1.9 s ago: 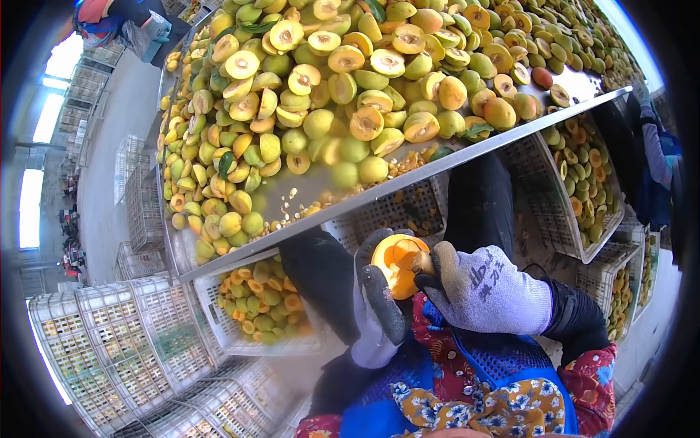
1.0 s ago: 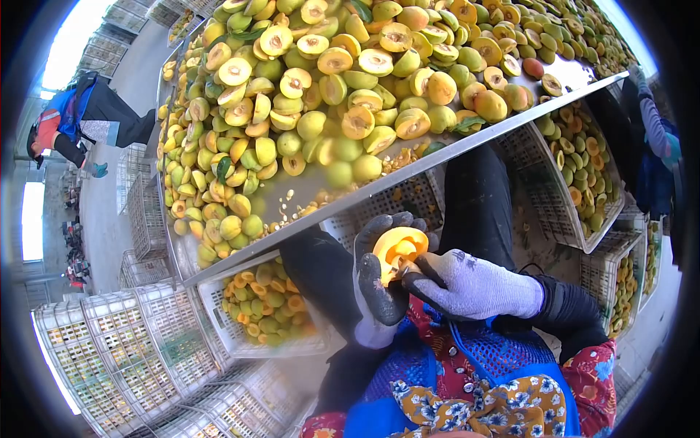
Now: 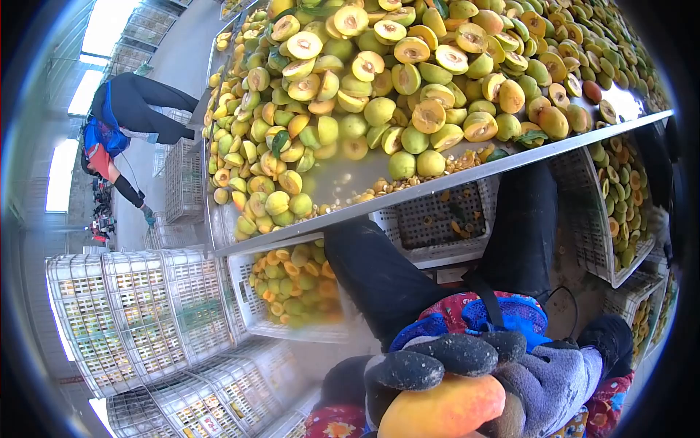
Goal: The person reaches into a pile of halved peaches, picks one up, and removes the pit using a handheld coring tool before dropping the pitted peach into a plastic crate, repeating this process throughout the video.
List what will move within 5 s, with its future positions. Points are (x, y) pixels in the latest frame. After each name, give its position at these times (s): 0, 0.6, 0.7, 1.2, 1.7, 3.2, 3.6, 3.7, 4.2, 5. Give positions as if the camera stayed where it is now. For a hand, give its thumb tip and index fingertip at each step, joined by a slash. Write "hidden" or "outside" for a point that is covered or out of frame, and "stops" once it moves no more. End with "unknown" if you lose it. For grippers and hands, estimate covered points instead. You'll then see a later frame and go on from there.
wooden-handled coring tool: (467, 306) (459, 285) (466, 278) (461, 264) (464, 267) (470, 283) (468, 284) (467, 288) (462, 302) (451, 330)
large orange peach half: (440, 407) (410, 263) (407, 256) (417, 246) (432, 261) (448, 254) (442, 249) (442, 257) (414, 394) (387, 279)
left hand: (337, 344)/(404, 279) (332, 269)/(392, 222) (340, 257)/(400, 214) (363, 249)/(404, 214) (388, 257)/(422, 232) (411, 247)/(459, 235) (398, 244)/(451, 224) (385, 254)/(446, 227) (331, 321)/(394, 270) (349, 275)/(378, 258)
right hand: (458, 394)/(463, 382) (463, 323)/(481, 297) (468, 316)/(487, 284) (466, 294)/(477, 267) (466, 292)/(483, 274) (469, 266)/(475, 295) (464, 315)/(458, 302) (468, 325)/(469, 307) (486, 408)/(482, 387) (453, 359)/(458, 328)

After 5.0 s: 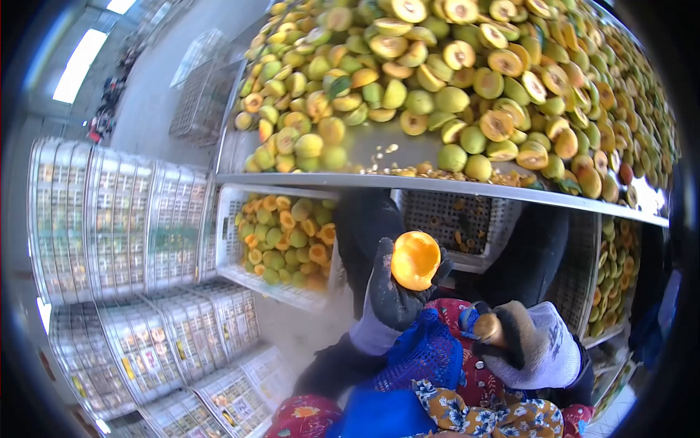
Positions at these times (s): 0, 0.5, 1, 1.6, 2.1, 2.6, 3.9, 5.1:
wooden-handled coring tool: (487, 327) (506, 254) (492, 253) (502, 257) (511, 249) (508, 260) (511, 251) (499, 263)
yellow-green peach half: (331, 130) (331, 130) (331, 130) (398, 167) (473, 216) (490, 245) hidden hidden
yellow-green peach half: (452, 158) (452, 158) (452, 158) (452, 158) (452, 158) (452, 158) hidden (493, 243)
left hand: (379, 245)/(412, 236) (314, 265)/(295, 263) (310, 256)/(299, 253) (337, 145)/(337, 118) (468, 192)/(481, 203) (496, 225)/(499, 228) (464, 164)/(444, 138) (502, 224)/(503, 225)
right hand: (480, 357)/(494, 327) (504, 274)/(518, 247) (486, 265)/(495, 248) (495, 274)/(507, 270) (509, 271)/(521, 260) (504, 279)/(514, 270) (516, 252)/(498, 257) (499, 282)/(501, 274)

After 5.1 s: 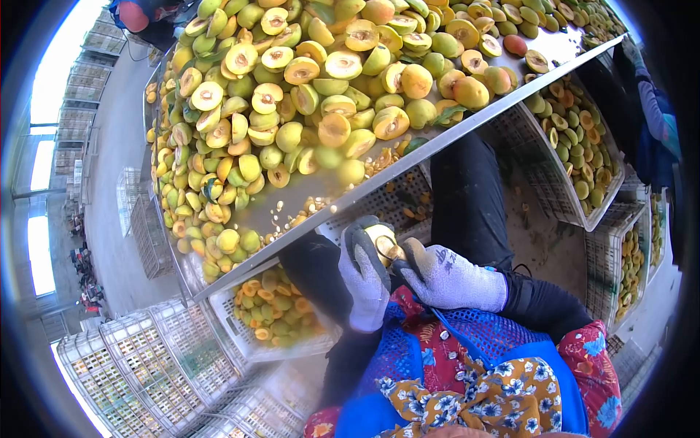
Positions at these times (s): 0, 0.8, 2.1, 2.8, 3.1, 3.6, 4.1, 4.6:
wooden-handled coring tool: (398, 253) (410, 258) (399, 240) (408, 255) (420, 242) (405, 237) (380, 232) (385, 249)
yellow-green peach half: (380, 242) (392, 230) hidden hidden hidden hidden hidden hidden
yellow-green peach half: (351, 172) (351, 172) (370, 227) (389, 233) hidden hidden hidden hidden
yellow-green peach half: (308, 160) (308, 160) (308, 160) (308, 160) (308, 160) (309, 178) (350, 223) (368, 234)
left hand: (358, 234)/(373, 225) (362, 221)/(390, 214) (333, 215)/(362, 204) (360, 228)/(383, 215) (277, 262)/(263, 262) (302, 184)/(296, 183) (333, 214)/(348, 203) (352, 229)/(365, 219)
right hand: (407, 270)/(409, 259) (412, 249)/(413, 277) (404, 260)/(412, 238) (414, 241)/(416, 269) (423, 227)/(416, 255) (407, 244)/(403, 250) (385, 256)/(393, 233) (390, 271)/(396, 269)

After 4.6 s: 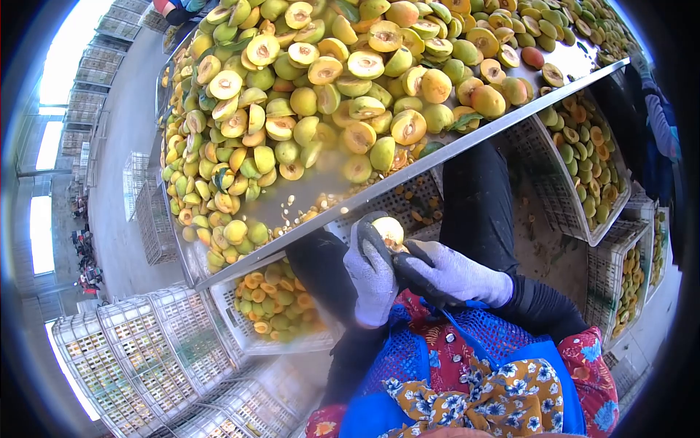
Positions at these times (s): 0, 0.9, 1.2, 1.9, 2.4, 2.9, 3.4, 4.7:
wooden-handled coring tool: (398, 250) (424, 253) (424, 222) (423, 225) (401, 245) (410, 254) (418, 248) (412, 261)
yellow-green peach half: (387, 232) (414, 230) (348, 231) hidden hidden hidden hidden hidden
yellow-green peach half: (357, 168) (357, 168) (357, 168) (351, 174) (382, 238) (400, 240) (401, 239) (410, 248)
left hand: (367, 227)/(379, 218) (396, 220)/(410, 211) (341, 238)/(321, 226) (351, 172)/(335, 165) (363, 216)/(387, 216) (377, 223)/(396, 227) (384, 223)/(400, 220) (392, 225)/(413, 234)
right hand: (402, 271)/(407, 270) (426, 238)/(430, 262) (431, 211)/(424, 237) (423, 238)/(421, 243) (405, 267)/(415, 249) (413, 269)/(421, 260) (423, 266)/(419, 257) (412, 261)/(410, 280)

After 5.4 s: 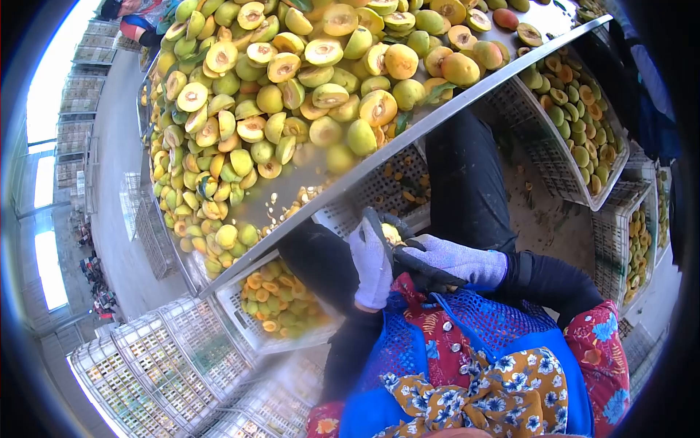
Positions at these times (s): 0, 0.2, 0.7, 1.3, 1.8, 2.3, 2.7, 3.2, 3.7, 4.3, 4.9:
wooden-handled coring tool: (394, 244) (393, 243) (393, 241) (398, 245) (413, 259) (428, 272) (430, 273) (426, 266) (422, 268) (392, 240) (387, 214)
yellow-green peach half: (390, 234) (388, 233) (376, 236) (382, 235) (394, 237) (401, 243) (402, 245) (395, 244) (391, 238) (376, 230) hidden
left hand: (361, 211)/(394, 225) (365, 210)/(392, 221) (344, 220)/(378, 213) (369, 230)/(384, 217) (374, 213)/(397, 227) (387, 215)/(407, 237) (389, 218)/(408, 238) (384, 215)/(402, 228) (361, 218)/(395, 227) (342, 214)/(376, 215) (279, 239)/(262, 232)
right hand: (399, 250)/(403, 272) (396, 253)/(402, 264) (395, 261)/(406, 245) (397, 249)/(401, 272) (399, 252)/(400, 270) (411, 259)/(406, 276) (406, 260)/(418, 278) (408, 246)/(411, 266) (402, 250)/(402, 270) (392, 246)/(399, 270) (385, 216)/(386, 223)

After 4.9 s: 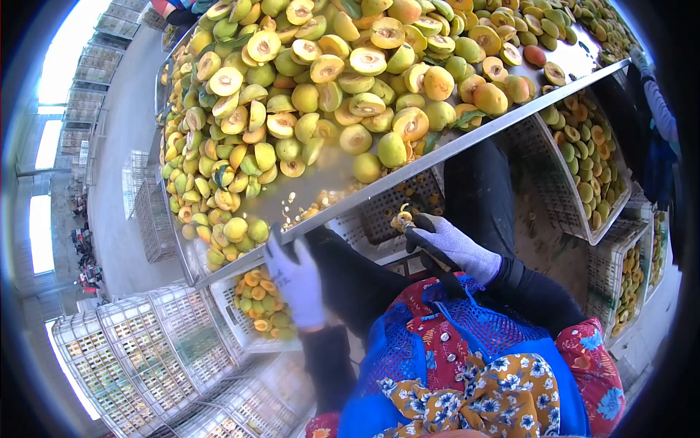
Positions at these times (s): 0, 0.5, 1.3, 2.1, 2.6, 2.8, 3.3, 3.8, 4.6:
wooden-handled coring tool: (409, 227) (428, 227) (407, 244) (423, 266) (425, 264) (424, 252) (423, 245) (412, 226) (412, 238)
yellow-green peach half: (366, 168) (345, 173) (390, 237) (405, 246) (409, 239) (347, 247) hidden hidden hidden
yellow-green peach half: (354, 139) (354, 139) (354, 139) (354, 139) (354, 139) (354, 139) (364, 167) (375, 203) (397, 229)
left hand: (298, 239)/(281, 230) (354, 180)/(346, 156) (359, 231)/(389, 217) (405, 240)/(413, 231) (389, 229)/(410, 224) (326, 241)/(336, 235) (362, 148)/(341, 124) (343, 189)/(371, 183) (382, 226)/(393, 212)
right hand: (408, 229)/(406, 235) (432, 214)/(411, 218) (412, 262)/(420, 245) (420, 248)/(420, 277) (426, 246)/(426, 274) (429, 240)/(420, 266) (426, 234)/(412, 251) (415, 243)/(422, 232) (409, 253)/(415, 251)

